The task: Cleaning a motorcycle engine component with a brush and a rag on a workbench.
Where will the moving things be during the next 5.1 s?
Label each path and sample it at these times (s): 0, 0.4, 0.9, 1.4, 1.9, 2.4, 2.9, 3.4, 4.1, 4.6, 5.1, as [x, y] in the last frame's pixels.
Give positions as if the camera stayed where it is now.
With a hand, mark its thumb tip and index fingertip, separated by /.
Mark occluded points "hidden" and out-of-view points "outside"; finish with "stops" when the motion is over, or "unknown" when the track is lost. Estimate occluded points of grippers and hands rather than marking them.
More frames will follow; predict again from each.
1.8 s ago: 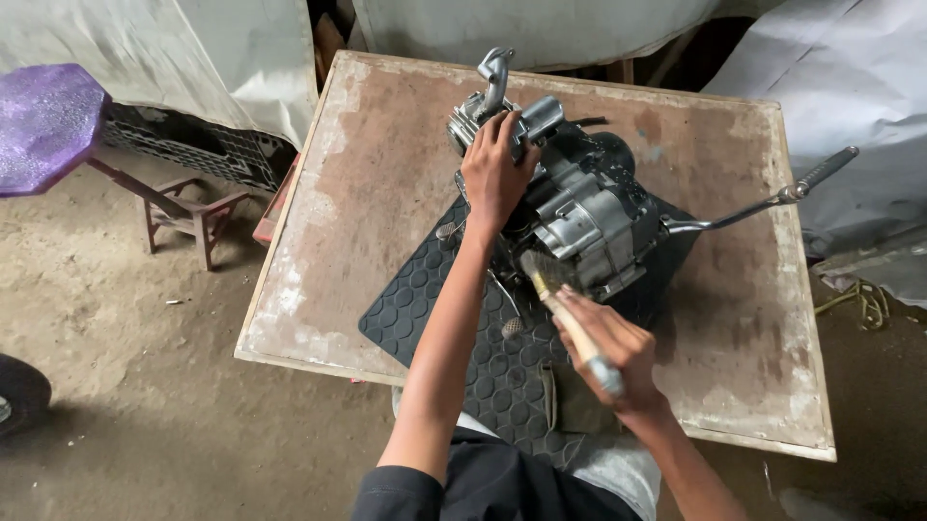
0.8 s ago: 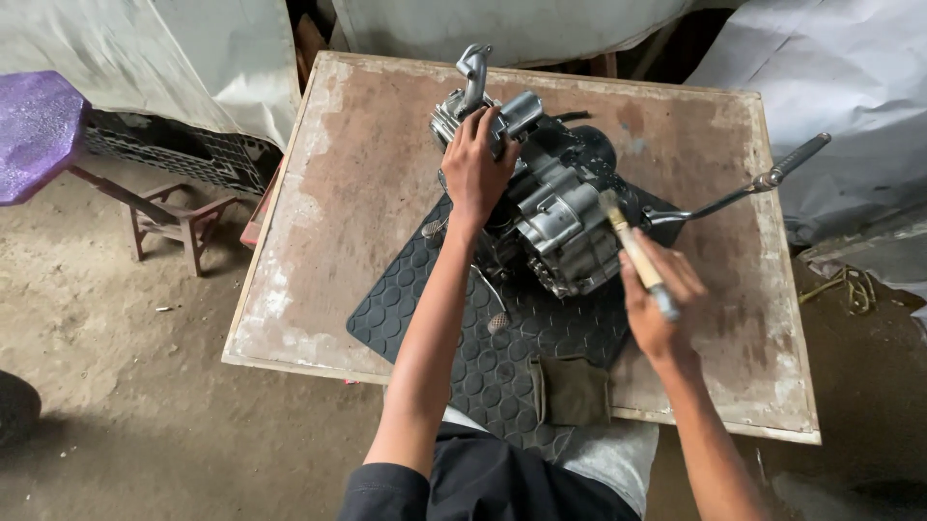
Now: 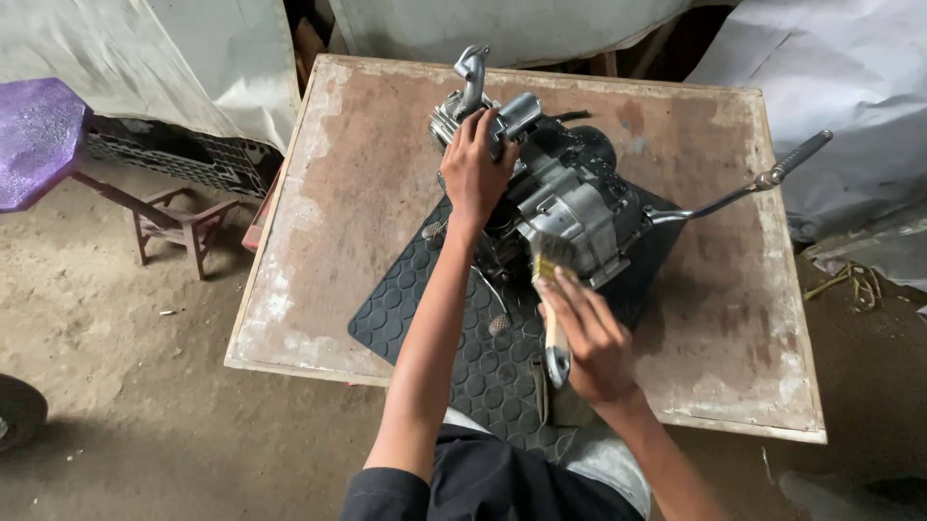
wooden-handled paintbrush: [552, 308] [615, 277] [643, 295] [579, 320] [551, 316] [620, 270] [511, 315] [562, 252] [527, 262] [572, 255] [620, 214]
left hand: [506, 142]/[495, 108] [508, 140]/[497, 105] [506, 139]/[496, 106] [506, 138]/[496, 106] [506, 144]/[494, 109] [501, 139]/[491, 106] [503, 137]/[493, 105] [504, 138]/[493, 104] [504, 139]/[494, 105] [507, 137]/[496, 105] [552, 222]/[572, 180]
right hand: [543, 305]/[540, 281] [600, 273]/[599, 251] [627, 289]/[626, 268] [563, 316]/[561, 293] [538, 317]/[543, 291] [596, 263]/[596, 247] [488, 320]/[486, 309] [537, 265]/[525, 241] [510, 267]/[501, 262] [544, 268]/[548, 245] [602, 209]/[601, 207]

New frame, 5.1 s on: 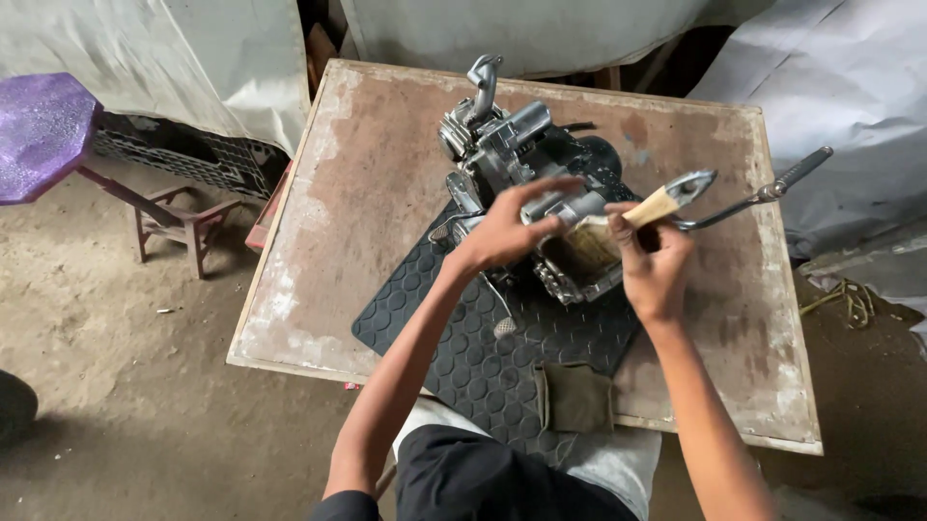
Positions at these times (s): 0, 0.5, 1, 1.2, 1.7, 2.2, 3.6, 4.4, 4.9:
wooden-handled paintbrush: [629, 221] [538, 128] [530, 173] [492, 165] [541, 153] [530, 149] [530, 138] [493, 165] [502, 176]
left hand: [561, 227]/[582, 187] [572, 169]/[559, 157] [565, 188]/[549, 185] [505, 197]/[497, 189] [554, 183]/[545, 179] [549, 170]/[543, 170] [544, 170]/[523, 164] [498, 198]/[501, 174] [538, 213]/[511, 185]
right hand: [611, 216]/[610, 214] [614, 221]/[619, 199] [596, 230]/[601, 205] [593, 232]/[599, 209] [594, 232]/[598, 212] [599, 231]/[598, 209] [617, 244]/[599, 208] [606, 243]/[595, 208] [608, 243]/[597, 210]

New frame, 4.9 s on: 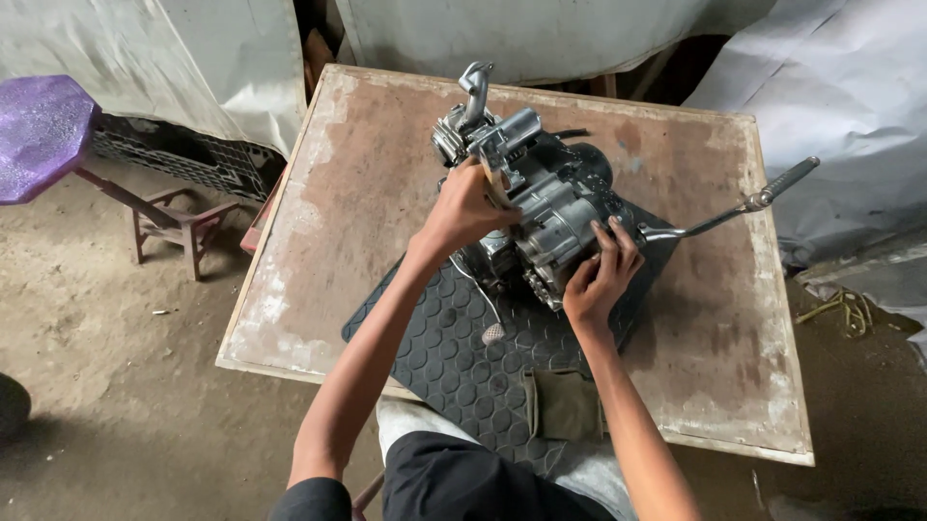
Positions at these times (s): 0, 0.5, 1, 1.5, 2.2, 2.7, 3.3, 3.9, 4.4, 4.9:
wooden-handled paintbrush: [494, 184] [490, 191] [494, 209] [494, 219] [485, 199] [493, 199] [538, 217] [518, 205] [504, 207] [537, 230]
left hand: [530, 221]/[503, 193] [526, 228]/[506, 209] [536, 241]/[516, 228] [547, 254]/[526, 238] [519, 208]/[505, 201] [521, 221]/[509, 205] [579, 264]/[552, 239] [556, 234]/[541, 225] [532, 218]/[529, 221] [568, 260]/[563, 246]
right hand: [600, 251]/[588, 219] [599, 253]/[590, 219] [601, 253]/[590, 218] [600, 254]/[592, 218] [601, 255]/[593, 217] [597, 256]/[587, 219] [604, 253]/[590, 219] [599, 258]/[595, 219] [591, 264]/[593, 220] [644, 246]/[608, 220]

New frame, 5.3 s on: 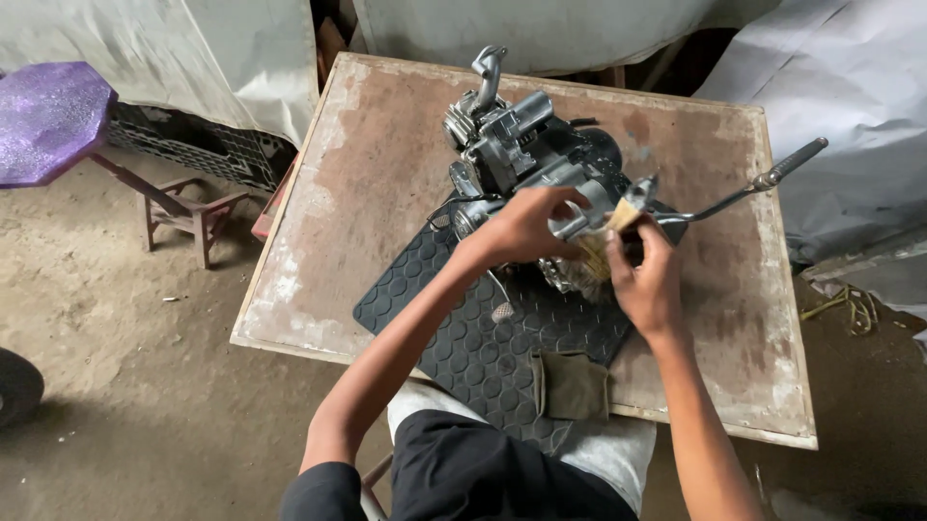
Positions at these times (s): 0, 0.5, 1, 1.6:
wooden-handled paintbrush: [613, 232] [601, 268] [679, 238] [785, 147]
left hand: [581, 258]/[587, 208] [535, 157]/[516, 120] [525, 149]/[471, 106] [518, 150]/[476, 133]
right hand: [610, 231]/[606, 223] [584, 266]/[595, 261] [665, 224]/[664, 207] [763, 135]/[767, 126]

